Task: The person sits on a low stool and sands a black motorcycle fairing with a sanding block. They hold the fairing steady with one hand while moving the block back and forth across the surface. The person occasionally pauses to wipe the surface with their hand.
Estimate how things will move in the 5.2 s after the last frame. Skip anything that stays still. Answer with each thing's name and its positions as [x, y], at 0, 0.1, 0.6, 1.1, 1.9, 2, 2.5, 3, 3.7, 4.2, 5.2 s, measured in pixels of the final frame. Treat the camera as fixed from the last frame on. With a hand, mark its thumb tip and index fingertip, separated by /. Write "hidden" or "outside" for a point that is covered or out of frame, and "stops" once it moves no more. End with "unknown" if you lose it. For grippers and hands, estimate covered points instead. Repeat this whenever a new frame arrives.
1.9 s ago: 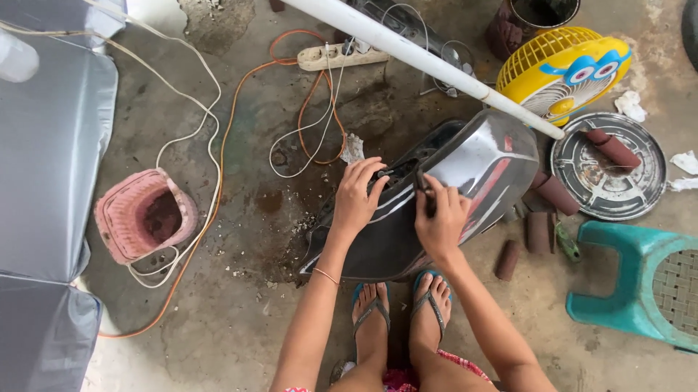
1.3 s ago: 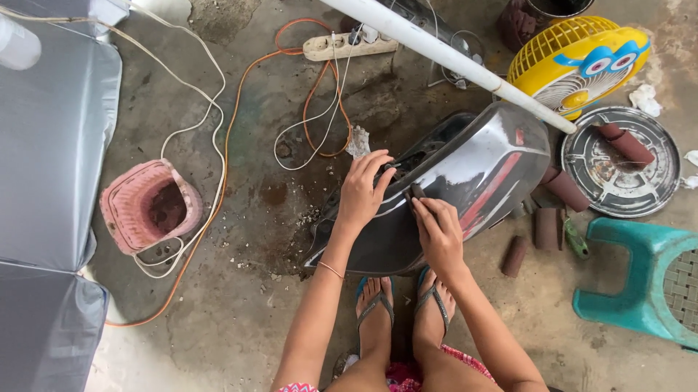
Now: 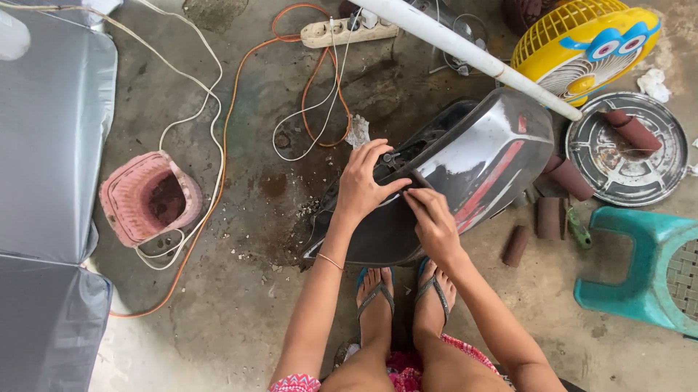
dark sandpaper sheet: [416, 187] [415, 187] [419, 187] [430, 172] [417, 203] [409, 217] [436, 165] [426, 182] [418, 187] [409, 197] [404, 202]
left hand: [411, 180]/[392, 149] [410, 181]/[392, 150] [400, 173]/[393, 148] [377, 160]/[393, 147] stops
right hand: [420, 207]/[403, 194] [419, 210]/[402, 192] [396, 222]/[407, 183] [417, 191]/[421, 161] [385, 226]/[409, 191] [379, 243]/[398, 208] [400, 191]/[427, 154] [405, 202]/[413, 170] [403, 203]/[406, 176] [395, 212]/[399, 185] [391, 218]/[394, 192]

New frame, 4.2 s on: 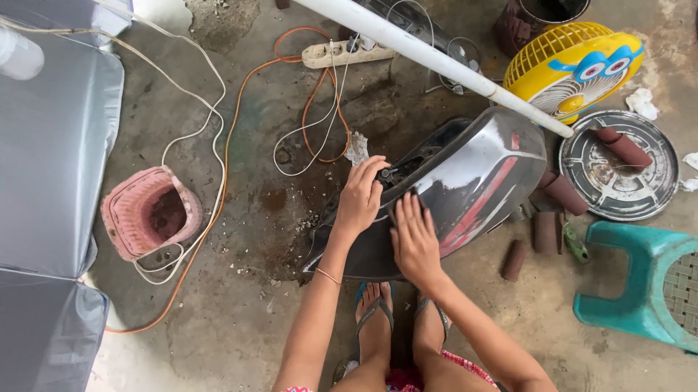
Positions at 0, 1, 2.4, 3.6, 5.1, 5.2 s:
dark sandpaper sheet: [407, 212] [403, 218] [419, 198] [397, 224] [420, 183] [408, 201]
right hand: [393, 227]/[397, 200] [390, 233]/[393, 208] [407, 212]/[410, 186] [387, 242]/[389, 216] [405, 197]/[410, 170] [395, 216]/[398, 190]

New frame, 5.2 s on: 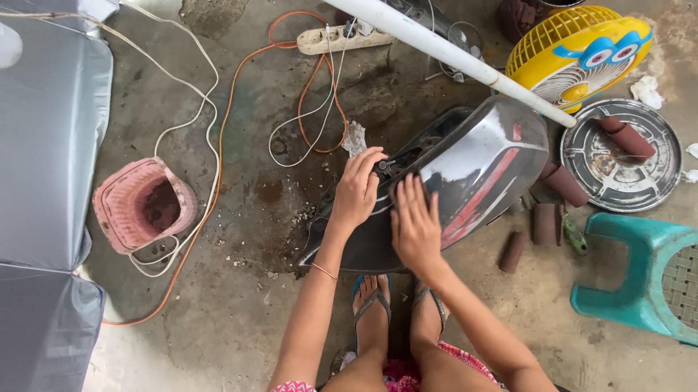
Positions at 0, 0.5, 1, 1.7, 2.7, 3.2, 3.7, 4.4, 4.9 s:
dark sandpaper sheet: [408, 193] [410, 198] [401, 211] [423, 169] [421, 171] [399, 217] [414, 184] [414, 183] [421, 195]
right hand: [394, 208]/[398, 181] [399, 213]/[399, 187] [389, 225]/[391, 199] [407, 183]/[413, 155] [406, 186]/[411, 159] [389, 233]/[389, 208] [401, 200]/[404, 172] [399, 197]/[404, 171] [402, 204]/[404, 178]

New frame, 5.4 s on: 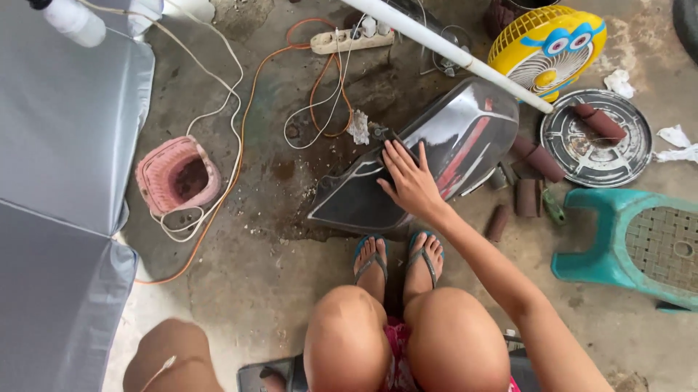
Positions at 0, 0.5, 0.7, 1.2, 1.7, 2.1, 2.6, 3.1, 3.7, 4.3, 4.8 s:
dark sandpaper sheet: [397, 157] [405, 144] [411, 169] [411, 169] [411, 169] [411, 169] [411, 169] [413, 167] [407, 172] [433, 118] [411, 153]
left hand: outside/[312, 391] [372, 360]/[366, 345] [380, 359]/[366, 345] [372, 382]/[376, 360] [342, 296]/[330, 298] [376, 196]/[371, 203] [377, 260]/[373, 255] [403, 275]/[396, 264] [377, 136]/[363, 121] [379, 142]/[373, 137] [376, 141]/[372, 138]
right hand: [378, 178]/[383, 151] [389, 149]/[392, 125] [429, 143]/[425, 125] [455, 358]/[429, 328] [495, 327]/[488, 345] [450, 178]/[444, 184] [413, 242]/[418, 239] [388, 187]/[405, 151] [387, 199]/[403, 171] [399, 148]/[428, 116] [382, 187]/[407, 152]

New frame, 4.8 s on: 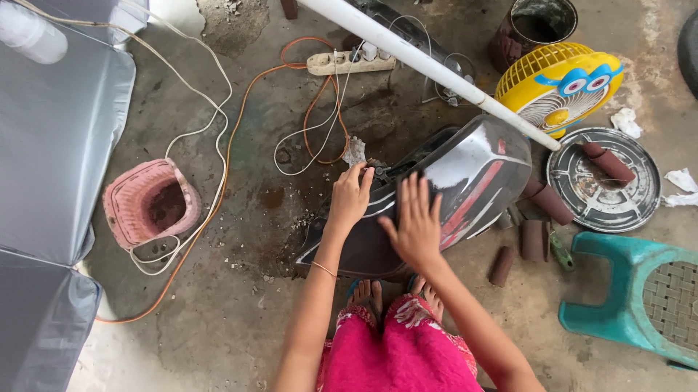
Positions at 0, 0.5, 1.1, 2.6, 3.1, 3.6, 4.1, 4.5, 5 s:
dark sandpaper sheet: [413, 194] [401, 214] [430, 177] [423, 177] [386, 226] [427, 176] [397, 215] [426, 173] [396, 208]
right hand: [377, 218]/[404, 181] [365, 237]/[392, 200] [402, 191]/[420, 163] [392, 195]/[412, 165] [365, 245]/[376, 214] [396, 192]/[415, 162] [375, 232]/[388, 200] [396, 190]/[414, 160] [378, 226]/[386, 195]

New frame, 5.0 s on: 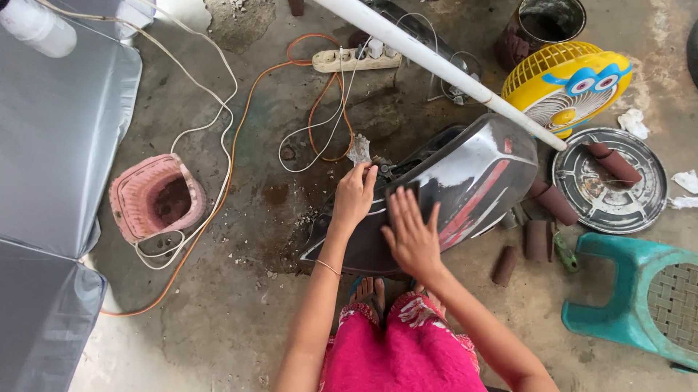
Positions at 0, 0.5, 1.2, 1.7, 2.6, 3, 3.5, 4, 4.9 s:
dark sandpaper sheet: [402, 207] [399, 213] [422, 188] [442, 171] [416, 193] [421, 190] [435, 177] [400, 221] [416, 208]
right hand: [383, 225]/[391, 194] [380, 229]/[388, 199] [398, 205]/[409, 176] [415, 188]/[429, 158] [394, 214]/[404, 182] [397, 208]/[410, 179] [410, 199]/[424, 168] [381, 239]/[391, 208] [395, 228]/[405, 198]

